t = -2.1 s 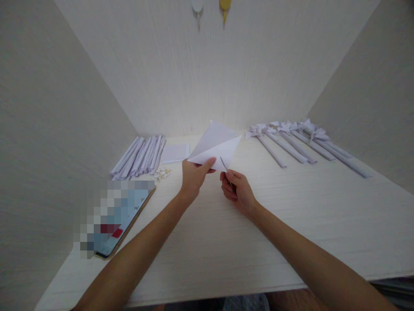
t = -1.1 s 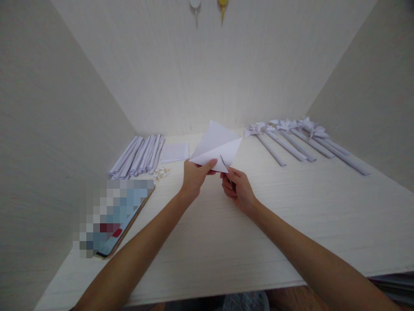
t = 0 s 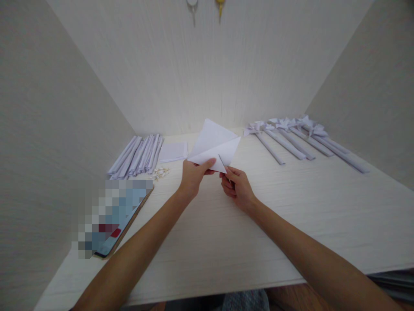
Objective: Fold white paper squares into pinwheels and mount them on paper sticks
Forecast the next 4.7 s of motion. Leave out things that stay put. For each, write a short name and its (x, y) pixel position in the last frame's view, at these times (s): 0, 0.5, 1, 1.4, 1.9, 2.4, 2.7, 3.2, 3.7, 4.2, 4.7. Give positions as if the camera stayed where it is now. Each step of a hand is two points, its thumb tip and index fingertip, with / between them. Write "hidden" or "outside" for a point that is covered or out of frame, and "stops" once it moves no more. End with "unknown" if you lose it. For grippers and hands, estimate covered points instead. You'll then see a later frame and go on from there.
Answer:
creased white paper square: (213, 146) (215, 146) (216, 147) (216, 148) (216, 149) (212, 160) (211, 154) (196, 140) (201, 137) stops
small metal thread snips: (227, 171) (227, 170) (227, 170) (227, 170) (227, 170) (230, 185) (226, 182) (223, 172) stops
left hand: (217, 159)/(213, 155) (218, 160)/(214, 156) (218, 160)/(214, 157) (218, 160)/(215, 157) (219, 161)/(215, 157) (207, 171)/(204, 166) (212, 165)/(201, 173) (205, 156)/(204, 167) (212, 156)/(212, 155) (212, 156)/(213, 156) (213, 157)/(214, 157)

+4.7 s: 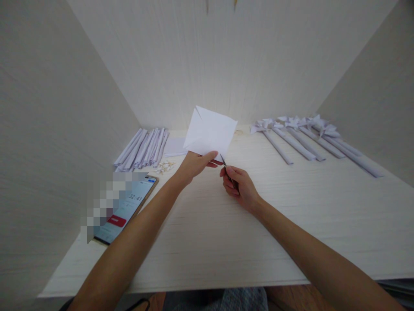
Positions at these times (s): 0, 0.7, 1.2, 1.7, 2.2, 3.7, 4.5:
creased white paper square: (210, 133) (211, 133) (212, 134) (211, 134) (212, 135) (215, 140) (218, 142)
left hand: (219, 153)/(220, 154) (220, 154)/(220, 154) (220, 154)/(220, 156) (220, 154)/(220, 156) (220, 155)/(221, 157) (221, 160)/(221, 162) (222, 161)/(221, 159)

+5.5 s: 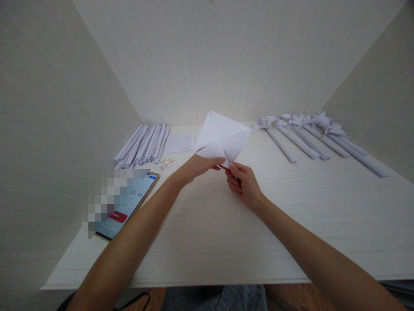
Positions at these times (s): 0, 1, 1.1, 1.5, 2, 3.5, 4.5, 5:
creased white paper square: (221, 139) (227, 143) (228, 144) (222, 141) (224, 141) (226, 142) (206, 141) (209, 153)
small metal thread snips: (231, 165) (234, 168) (235, 169) (233, 166) (233, 165) (233, 165) (233, 165) (238, 158)
left hand: (227, 160)/(226, 158) (227, 156)/(226, 154) (227, 156)/(226, 154) (224, 153)/(224, 150) (225, 154)/(225, 151) (227, 155)/(226, 153) (208, 150)/(208, 143) (213, 161)/(210, 148)
right hand: (228, 164)/(229, 174) (228, 162)/(231, 172) (229, 162)/(232, 172) (228, 162)/(229, 173) (229, 162)/(230, 173) (229, 162)/(231, 172) (231, 162)/(227, 170) (234, 158)/(231, 162)

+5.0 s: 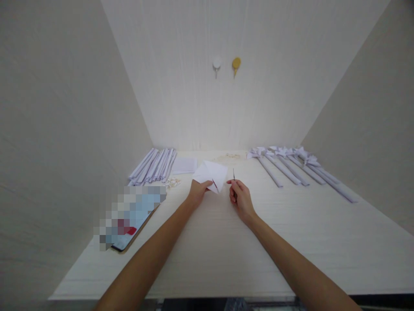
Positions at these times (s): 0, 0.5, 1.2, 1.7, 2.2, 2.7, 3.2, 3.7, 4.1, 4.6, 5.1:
creased white paper square: (211, 175) (215, 184) (216, 182) (213, 180) (212, 181) (210, 178) (205, 176) (206, 177) (208, 182) (208, 178) (215, 184)
small metal thread snips: (234, 181) (238, 168) (208, 156) stops
left hand: (214, 182)/(212, 171) (215, 191)/(213, 185) (214, 184)/(214, 182) (211, 183)/(212, 180) (211, 183)/(211, 179) (209, 182)/(209, 178) (207, 182)/(206, 180) (207, 184)/(205, 183) (211, 188)/(210, 188) (211, 187)/(209, 192) (217, 193)/(215, 193)
right hand: (231, 180)/(229, 183) (234, 170)/(233, 173) (209, 157)/(209, 157) (208, 158)/(209, 157) (208, 158)/(209, 157) (209, 150)/(213, 150) (226, 177)/(226, 176) (217, 191)/(217, 197) (215, 195)/(218, 204) (210, 201)/(215, 207) (231, 183)/(231, 186)

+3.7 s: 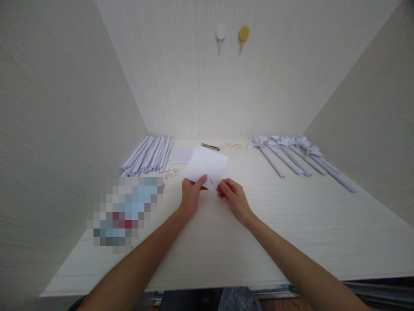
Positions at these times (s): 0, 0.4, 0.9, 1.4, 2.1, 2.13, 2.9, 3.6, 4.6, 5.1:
creased white paper square: (207, 167) (209, 172) (209, 168) (217, 174) (217, 178) (217, 178) (202, 168) (206, 167) (207, 169) (185, 167)
left hand: (208, 175)/(205, 174) (213, 178)/(211, 179) (212, 178)/(210, 183) (219, 183)/(217, 183) (221, 189)/(217, 178) (221, 188)/(217, 178) (211, 177)/(206, 171) (215, 178)/(210, 173) (218, 183)/(213, 189) (203, 169)/(203, 182)
right hand: (219, 182)/(218, 188) (217, 186)/(220, 195) (211, 192)/(217, 198) (234, 173)/(234, 176) (232, 174)/(233, 179) (233, 174)/(233, 179) (215, 191)/(213, 189) (216, 187)/(218, 188) (216, 188)/(224, 186) (218, 164)/(219, 164)

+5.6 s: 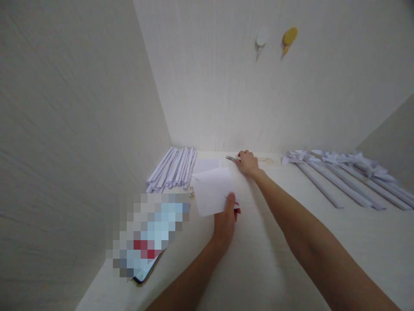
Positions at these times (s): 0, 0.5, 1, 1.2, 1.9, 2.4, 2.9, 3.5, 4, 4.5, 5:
creased white paper square: (213, 190) (216, 189) (215, 189) (216, 189) (218, 190) (219, 189) (220, 190) (220, 190) (221, 190) (221, 189) (255, 199)
small metal thread snips: (234, 160) (234, 160) (245, 156) (260, 180) (270, 225) (267, 230) (265, 231) (264, 231) (264, 229) (272, 225) (296, 210)
left hand: (235, 189)/(235, 202) (237, 188)/(237, 205) (237, 191)/(236, 204) (239, 192)/(237, 205) (241, 196)/(239, 206) (240, 196)/(239, 204) (241, 196)/(240, 205) (242, 197)/(241, 205) (243, 196)/(242, 207) (244, 196)/(243, 208) (246, 198)/(242, 204)
right hand: (235, 159)/(238, 157) (235, 160)/(237, 159) (244, 156)/(242, 158) (255, 173)/(257, 180) (262, 218)/(255, 221) (260, 224)/(254, 231) (257, 226)/(253, 235) (257, 226)/(254, 236) (256, 224)/(256, 235) (262, 220)/(260, 225) (272, 210)/(277, 211)

